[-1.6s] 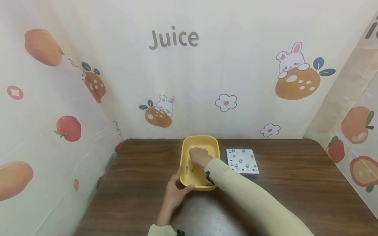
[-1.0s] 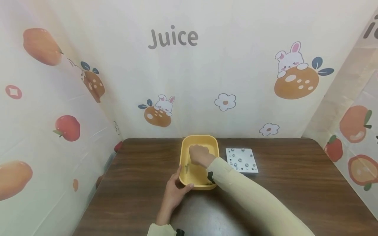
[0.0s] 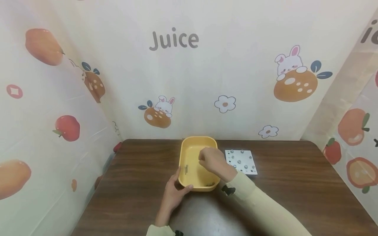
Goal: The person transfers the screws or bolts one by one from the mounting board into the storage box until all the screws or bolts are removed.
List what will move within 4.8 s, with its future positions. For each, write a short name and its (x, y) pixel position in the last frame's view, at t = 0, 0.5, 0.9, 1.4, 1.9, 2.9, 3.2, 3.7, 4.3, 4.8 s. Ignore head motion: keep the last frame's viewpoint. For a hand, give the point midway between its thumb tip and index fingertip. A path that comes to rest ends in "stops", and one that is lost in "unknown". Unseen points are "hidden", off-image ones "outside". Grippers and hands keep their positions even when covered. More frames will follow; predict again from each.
right hand: (201, 163) (206, 162) (210, 160) (216, 159) (222, 161) (232, 163) (234, 163) (238, 163) stops

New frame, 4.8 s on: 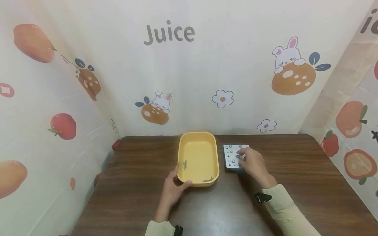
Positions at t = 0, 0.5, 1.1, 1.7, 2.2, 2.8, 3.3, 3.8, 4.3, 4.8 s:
small silver bolt: (239, 156) (238, 155) (238, 155) (238, 155) (239, 154) (239, 152) (233, 149) (225, 149) (218, 151) (211, 150)
right hand: (239, 158) (238, 158) (238, 157) (238, 157) (239, 157) (240, 153) (234, 151) (227, 150) (218, 152) (211, 151)

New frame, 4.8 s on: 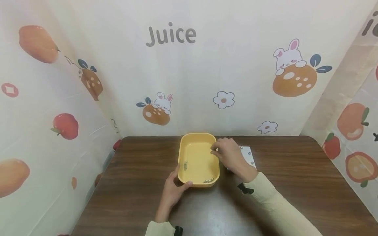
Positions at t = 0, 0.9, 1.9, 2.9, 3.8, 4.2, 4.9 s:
small silver bolt: (212, 151) (204, 154) (198, 158) (194, 158) (193, 160) stops
right hand: (212, 152) (203, 154) (198, 158) stops

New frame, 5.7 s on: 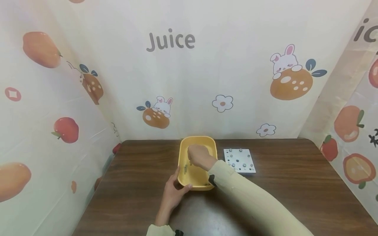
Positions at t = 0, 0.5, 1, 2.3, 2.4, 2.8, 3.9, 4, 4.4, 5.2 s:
right hand: (193, 162) (194, 162) (192, 164) (193, 165) (193, 165) (193, 163) (202, 159) (203, 159) (202, 155) (213, 153)

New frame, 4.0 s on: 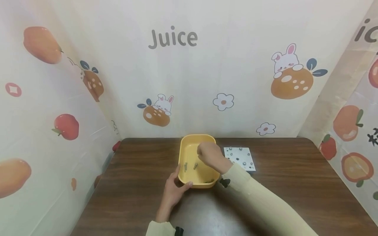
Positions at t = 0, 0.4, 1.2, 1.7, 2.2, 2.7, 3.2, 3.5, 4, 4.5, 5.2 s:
right hand: (204, 157) (203, 154) (214, 151) (219, 152) (227, 152) (233, 151) (235, 151) (236, 153) (235, 154) (233, 155) (232, 153)

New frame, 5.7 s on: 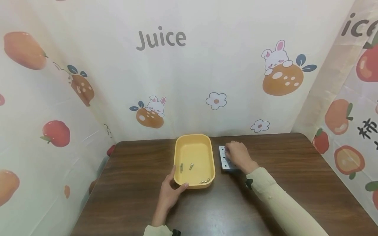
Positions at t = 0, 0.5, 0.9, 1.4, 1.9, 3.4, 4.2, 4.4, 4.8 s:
small silver bolt: (227, 152) (227, 152) (227, 152) (227, 151) (227, 151) (220, 148) (210, 153) (208, 153) (205, 154)
right hand: (227, 152) (227, 152) (228, 153) (228, 152) (227, 153) (220, 150) (210, 154) (208, 154) (205, 155)

